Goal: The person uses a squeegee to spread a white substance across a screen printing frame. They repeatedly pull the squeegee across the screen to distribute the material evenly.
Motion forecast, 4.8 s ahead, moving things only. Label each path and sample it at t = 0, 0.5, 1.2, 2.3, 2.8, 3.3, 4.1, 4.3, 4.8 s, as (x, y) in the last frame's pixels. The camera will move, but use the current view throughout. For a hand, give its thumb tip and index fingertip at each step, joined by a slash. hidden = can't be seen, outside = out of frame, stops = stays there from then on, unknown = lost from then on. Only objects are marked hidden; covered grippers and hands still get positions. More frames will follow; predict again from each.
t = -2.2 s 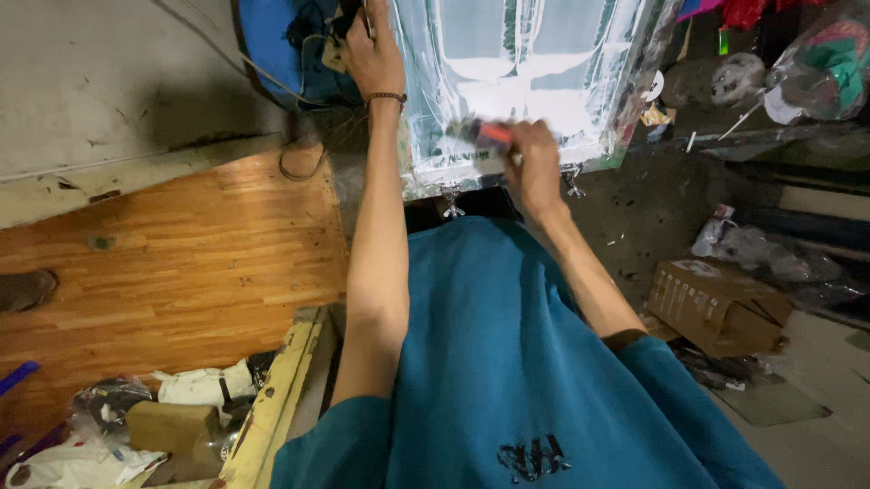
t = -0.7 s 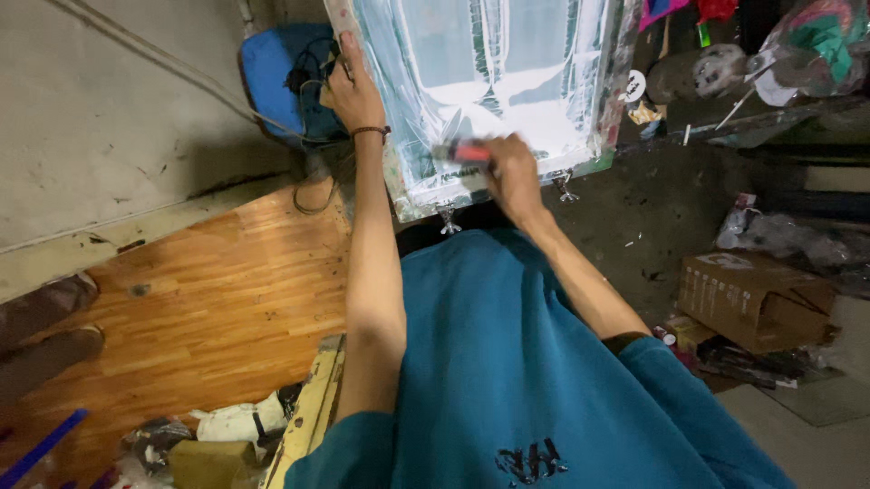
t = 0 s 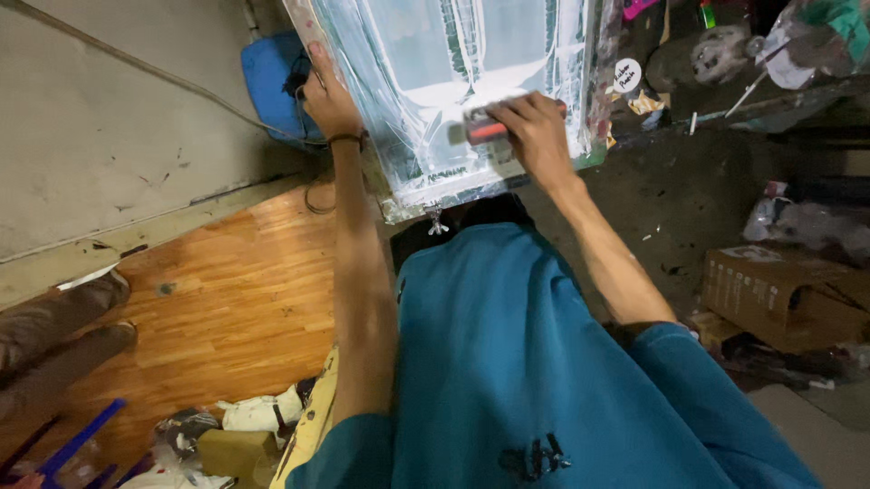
squeegee with red-edged handle: (510, 121) (549, 126) (557, 127) (482, 151) (544, 123) (527, 8) outside outside (502, 57)
screen printing frame: (462, 75) (462, 46) (446, 29) (461, 39) (452, 11) outside (445, 7) (446, 15) (446, 18)
left hand: (313, 53)/(325, 47) (304, 48)/(330, 60) (300, 59)/(304, 62) (309, 61)/(335, 66) (302, 52)/(319, 50) (303, 60)/(320, 60) (311, 60)/(329, 67) (315, 50)/(327, 57) (320, 46)/(327, 57)
right hand: (503, 128)/(492, 110) (535, 129)/(525, 121) (537, 132)/(530, 128) (485, 156)/(468, 140) (536, 136)/(524, 116) (522, 1)/(499, 4) outside outside (495, 59)/(480, 56)

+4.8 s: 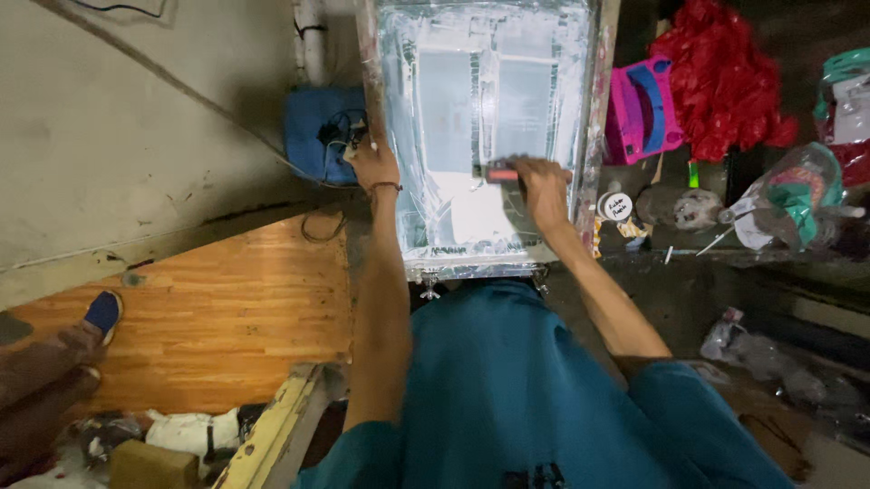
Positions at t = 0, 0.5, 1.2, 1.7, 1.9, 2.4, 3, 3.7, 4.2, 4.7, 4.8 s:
squeegee with red-edged handle: (526, 173) (468, 149) (455, 68) (459, 181) (479, 216) (516, 255) (581, 165) (514, 189) (597, 98) (546, 211) (548, 215)
left hand: (373, 127)/(375, 133) (372, 137)/(378, 141) (377, 126)/(388, 140) (372, 119)/(382, 132) (369, 130)/(383, 137) (362, 146)/(374, 145) (358, 138)/(366, 139) (360, 136)/(364, 141) (361, 141)/(368, 145) (365, 132)/(369, 136) (365, 129)/(370, 133)
right hand: (520, 173)/(507, 166) (465, 159)/(455, 153) (448, 71)/(434, 60) (453, 185)/(442, 175) (476, 229)/(469, 208) (507, 264)/(513, 243) (564, 174)/(569, 162) (505, 193)/(495, 180) (585, 96)/(572, 87) (538, 211)/(525, 196) (543, 220)/(528, 202)

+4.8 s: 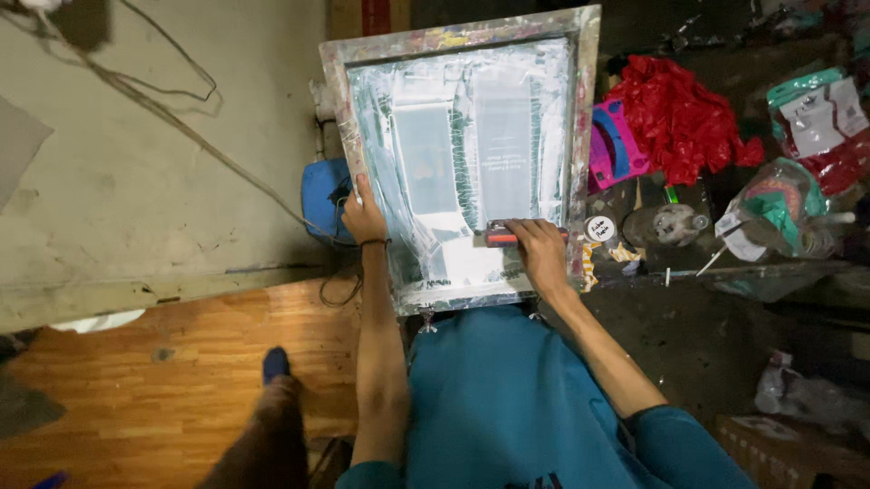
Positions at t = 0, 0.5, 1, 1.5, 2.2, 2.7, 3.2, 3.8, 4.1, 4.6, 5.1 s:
squeegee with red-edged handle: (525, 234) (515, 231) (530, 252) (527, 259) (522, 262) (521, 258) (524, 260) (524, 258) (522, 258) (531, 260) (543, 258)
screen printing frame: (466, 163) (461, 169) (458, 182) (462, 186) (460, 185) (462, 182) (464, 178) (464, 179) (466, 180) (470, 166) (478, 153)
left hand: (359, 175)/(366, 182) (356, 172)/(363, 182) (347, 187)/(364, 200) (348, 179)/(361, 181) (351, 176)/(359, 179) (351, 177)/(361, 177) (355, 175)/(364, 183) (355, 177)/(364, 179) (356, 176)/(363, 180) (357, 178)/(365, 183) (360, 169)/(367, 173)
right hand: (521, 240)/(505, 224) (517, 240)/(513, 223) (523, 262)/(522, 238) (523, 275)/(522, 246) (519, 274)/(516, 249) (518, 272)/(517, 246) (518, 271)/(520, 249) (519, 272)/(520, 247) (520, 273)/(520, 245) (522, 273)/(528, 256) (530, 268)/(535, 254)

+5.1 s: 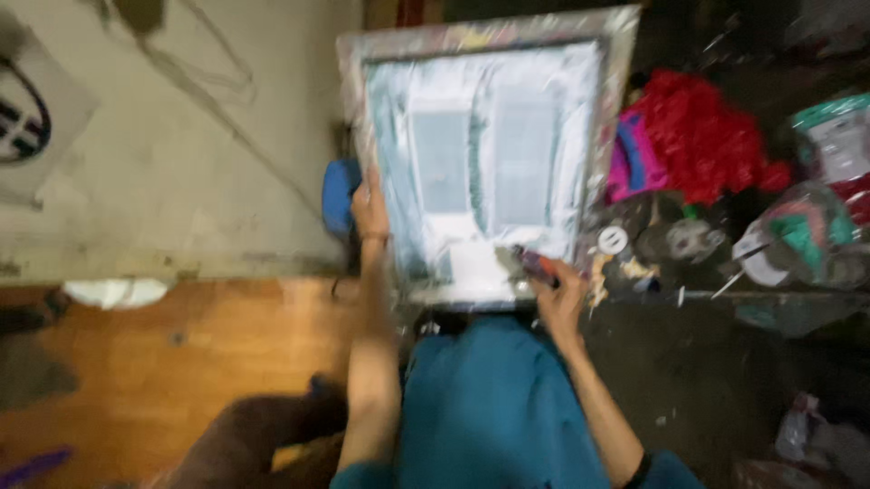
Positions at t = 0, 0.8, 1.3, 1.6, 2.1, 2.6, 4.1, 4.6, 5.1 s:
squeegee with red-edged handle: (544, 269) (535, 269) (536, 270) (537, 267) (541, 267) (540, 269) (540, 271) (519, 154) (502, 174)
screen printing frame: (485, 163) (461, 197) (461, 185) (464, 176) (465, 174) (461, 171) (468, 174) (474, 179) (474, 196)
left hand: (370, 170)/(377, 176) (366, 176)/(375, 188) (362, 177)/(372, 187) (363, 176)/(371, 188) (363, 176)/(373, 189) (361, 176)/(372, 189) (362, 176)/(372, 187) (375, 172)/(380, 185) (384, 194)/(384, 209)
right hand: (530, 278)/(536, 264) (530, 277)/(534, 258) (527, 278)/(534, 259) (525, 274)/(533, 257) (527, 276)/(535, 258) (529, 278)/(535, 259) (529, 282)/(536, 264) (520, 167)/(512, 146) (502, 172)/(496, 173)

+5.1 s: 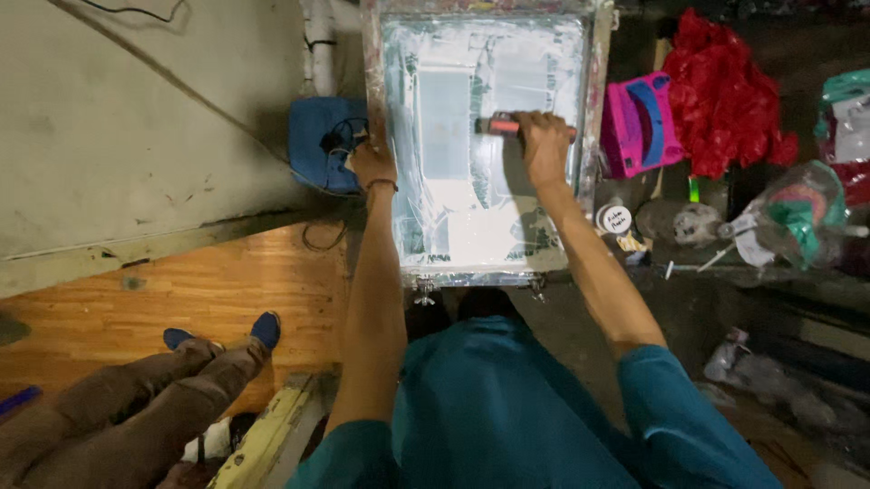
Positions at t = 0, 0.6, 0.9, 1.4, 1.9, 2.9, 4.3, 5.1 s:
squeegee with red-edged handle: (527, 126) (473, 200) (467, 89) (459, 74) (461, 170) (527, 242) (603, 178) (596, 174)
screen printing frame: (485, 143) (506, 138) (514, 140) (489, 138) (490, 139) (503, 136) (488, 151) (483, 154)
left hand: (379, 136)/(378, 151) (377, 126)/(388, 142) (376, 142)/(383, 141) (382, 120)/(395, 154) (386, 117)/(392, 142) (377, 133)/(382, 138) (374, 124)/(379, 141) (374, 124)/(377, 133)
right hand: (527, 124)/(519, 123) (471, 207)/(464, 201) (467, 103)/(441, 85) (457, 74)/(452, 76) (461, 165)/(452, 167) (517, 253)/(525, 234) (585, 185)/(604, 166) (581, 184)/(601, 161)

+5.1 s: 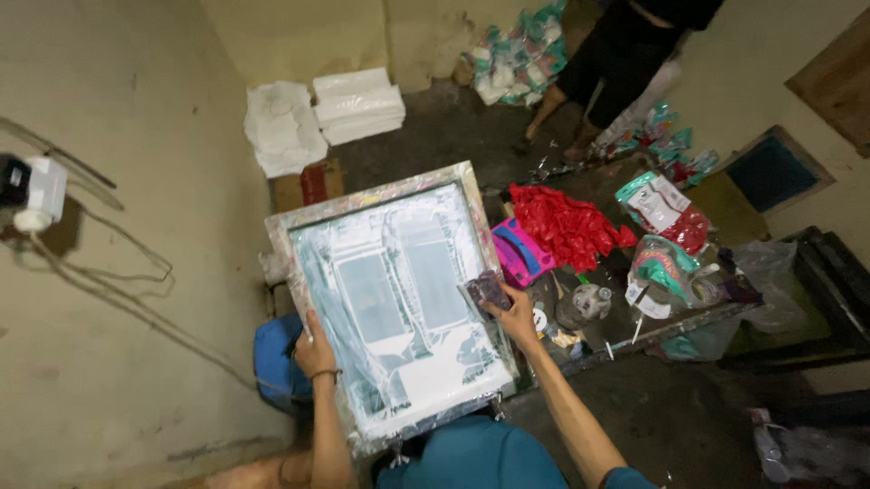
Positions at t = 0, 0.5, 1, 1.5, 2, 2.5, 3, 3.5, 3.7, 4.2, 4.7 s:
squeegee with red-edged handle: (487, 292) (488, 293) (496, 298) (490, 305) (490, 305) (491, 304) (501, 317) (507, 321) (505, 319) (502, 316) (481, 328)
screen printing frame: (400, 307) (405, 291) (403, 285) (401, 284) (393, 293) (396, 287) stops
left hand: (310, 311)/(317, 322) (311, 311)/(321, 325) (311, 311)/(319, 322) (309, 308)/(322, 327) (310, 314)/(320, 334) (308, 313)/(319, 335) (306, 324)/(317, 333) (301, 332)/(316, 338) (302, 329)/(317, 333) (304, 323)/(318, 326) (305, 318)/(316, 323)
right hand: (480, 303)/(486, 283) (481, 303)/(489, 286) (484, 307)/(492, 295) (482, 312)/(490, 303) (481, 313)/(490, 302) (483, 313)/(491, 301) (496, 325)/(504, 314) (498, 326)/(507, 318) (497, 324)/(506, 315) (493, 321)/(503, 311) (477, 338)/(478, 324)

